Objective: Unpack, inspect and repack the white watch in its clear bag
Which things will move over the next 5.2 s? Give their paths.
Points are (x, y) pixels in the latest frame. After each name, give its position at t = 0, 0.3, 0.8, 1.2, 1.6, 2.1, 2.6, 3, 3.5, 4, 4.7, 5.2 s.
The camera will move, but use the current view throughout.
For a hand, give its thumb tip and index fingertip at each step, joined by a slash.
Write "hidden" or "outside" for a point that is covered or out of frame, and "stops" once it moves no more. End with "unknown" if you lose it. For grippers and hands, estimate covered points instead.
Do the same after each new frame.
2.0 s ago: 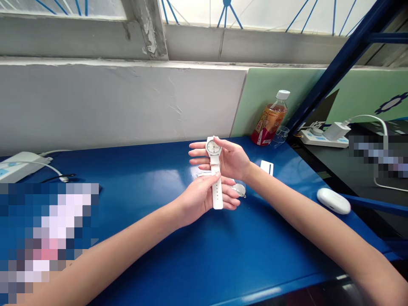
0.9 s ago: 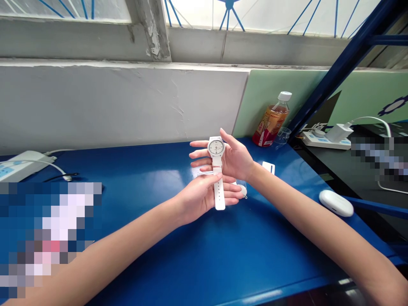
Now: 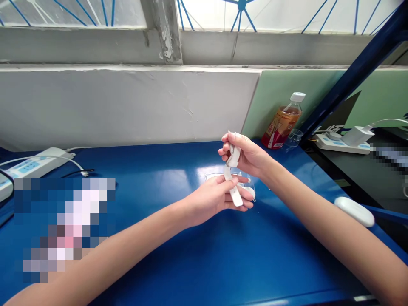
white wristwatch: (233, 163) (233, 161) (231, 159) (226, 156) (231, 160) (228, 155) (228, 156) (237, 139) (229, 160) (231, 163) (228, 167) (228, 163)
left hand: (245, 178)/(249, 182) (248, 187)/(257, 191) (245, 183)/(244, 180) (241, 169)/(247, 182) (236, 166)/(254, 178) (233, 165)/(247, 182) (236, 170)/(248, 185) (241, 167)/(248, 176) (239, 165)/(244, 177) (242, 168)/(245, 184) (241, 172)/(245, 180) (242, 169)/(241, 178)
right hand: (225, 131)/(225, 139) (224, 141)/(207, 141) (224, 136)/(209, 138) (225, 127)/(211, 143) (226, 135)/(210, 134) (219, 140)/(203, 143) (227, 130)/(206, 139) (249, 112)/(213, 120) (224, 131)/(204, 139) (224, 134)/(207, 139) (225, 133)/(203, 142) (229, 130)/(207, 136)

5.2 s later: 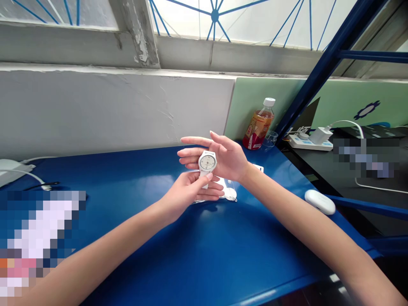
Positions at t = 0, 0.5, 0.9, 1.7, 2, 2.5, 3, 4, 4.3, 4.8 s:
white wristwatch: (207, 167) (203, 165) (216, 184) (222, 178) (220, 181) (222, 180) (222, 184) (216, 185) stops
left hand: (220, 173)/(221, 181) (206, 174)/(209, 175) (213, 189)/(217, 177) (213, 193)/(213, 175) (213, 193)/(214, 176) (213, 193)/(214, 176) (214, 195)/(216, 177) (216, 196)/(216, 179) (218, 200)/(216, 178) (217, 200)/(215, 178)
right hand: (206, 135)/(183, 142) (229, 155)/(217, 159) (226, 180)/(222, 178) (239, 169)/(236, 171) (228, 178)/(227, 175) (233, 183)/(227, 174) (231, 188)/(225, 183) (231, 190)/(217, 172) (236, 177)/(227, 170) (228, 190)/(221, 183)

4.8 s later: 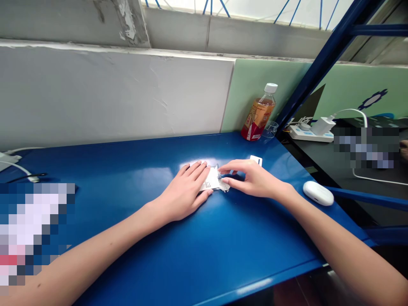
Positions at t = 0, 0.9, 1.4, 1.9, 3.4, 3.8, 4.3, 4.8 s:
white wristwatch: (213, 177) hidden hidden hidden (223, 180) stops
clear plastic bag with white insert: (212, 179) (211, 180) (211, 181) (212, 178) (223, 183) stops
left hand: (212, 191)/(212, 169) (212, 191)/(211, 169) (212, 190)/(212, 170) (212, 189)/(213, 163) (202, 179)/(204, 164) (203, 179)/(207, 180) (200, 176)/(201, 167) (200, 185)/(206, 183)
right hand: (224, 181)/(217, 174) (220, 192)/(211, 179) (216, 192)/(209, 181) (229, 170)/(216, 164) (229, 163)/(226, 164) (226, 164)/(223, 165) (225, 165)/(224, 167) (227, 166)/(226, 169)

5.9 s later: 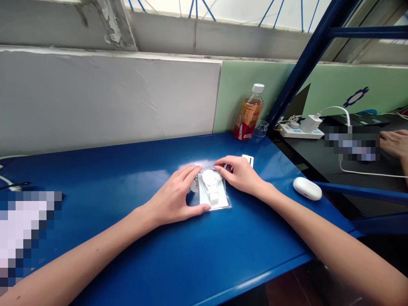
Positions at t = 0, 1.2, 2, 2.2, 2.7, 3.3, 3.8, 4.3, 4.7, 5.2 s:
white wristwatch: (212, 184) (207, 182) (207, 180) (208, 180) (203, 175) (204, 176) (205, 173) (206, 171) hidden hidden
clear plastic bag with white insert: (213, 189) (208, 185) (208, 183) (208, 183) (203, 178) (204, 177) (204, 175) (205, 172) (202, 172) (204, 180)
left hand: (207, 206)/(205, 169) (207, 201)/(202, 168) (206, 202)/(201, 167) (203, 198)/(200, 166) (200, 186)/(195, 169) (202, 189)/(196, 168) (201, 186)/(200, 171) (191, 179)/(198, 171) (192, 180)/(194, 161) (202, 191)/(200, 170)
right hand: (217, 168)/(213, 168) (218, 207)/(207, 165) (216, 203)/(207, 164) (215, 198)/(208, 165) (215, 184)/(211, 166) (218, 189)/(215, 167) (222, 193)/(214, 166) (217, 174)/(210, 169) (214, 173)/(216, 174) (216, 187)/(209, 168)

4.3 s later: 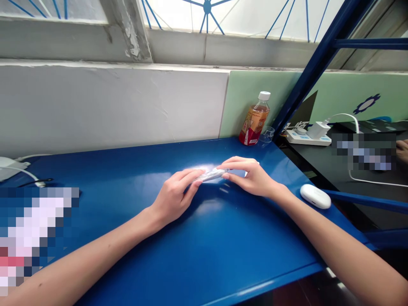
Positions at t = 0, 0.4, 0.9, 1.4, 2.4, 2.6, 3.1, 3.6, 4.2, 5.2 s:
white wristwatch: (212, 174) hidden hidden hidden hidden hidden hidden (214, 178) (220, 176) (227, 168)
clear plastic bag with white insert: (211, 175) (208, 175) (210, 183) (211, 186) (210, 186) (211, 185) (210, 182) stops
left hand: (198, 182)/(205, 174) (199, 182)/(201, 164) (208, 194)/(206, 174) (210, 197)/(209, 180) (210, 195)/(207, 178) (209, 195)/(207, 178) (203, 188)/(201, 174) (209, 192)/(205, 176) stops
right hand: (223, 177)/(217, 173) (221, 176)/(221, 177) (221, 191)/(215, 172) (220, 196)/(215, 179) (229, 183)/(219, 179) (231, 180)/(220, 177) (229, 176)/(224, 176) (223, 181)/(218, 178) (230, 178)/(225, 175) (235, 171)/(229, 167)

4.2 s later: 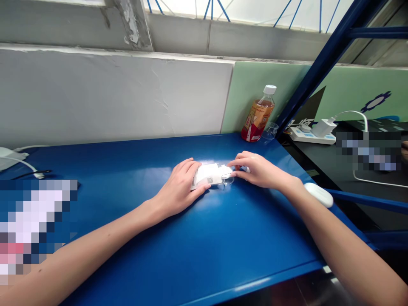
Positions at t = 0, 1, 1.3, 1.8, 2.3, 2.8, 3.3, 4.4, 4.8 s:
white wristwatch: (221, 172) (228, 164) (232, 150) (229, 153) (227, 154) (226, 167) (207, 166) stops
clear plastic bag with white insert: (210, 176) (210, 176) (212, 178) (212, 179) (208, 178) (197, 179) stops
left hand: (209, 186)/(205, 168) (210, 186)/(204, 169) (209, 189)/(204, 169) (209, 191)/(203, 171) (203, 177)/(192, 150) (213, 187)/(217, 182) (216, 176)/(227, 188) (218, 179)/(231, 194) (215, 177)/(231, 193)
right hand: (231, 174)/(226, 171) (236, 167)/(230, 162) (241, 154)/(236, 148) (237, 156)/(232, 149) (238, 155)/(230, 150) (224, 172)/(227, 165) (203, 137)/(184, 145) (217, 138)/(190, 153) (213, 142)/(189, 154)

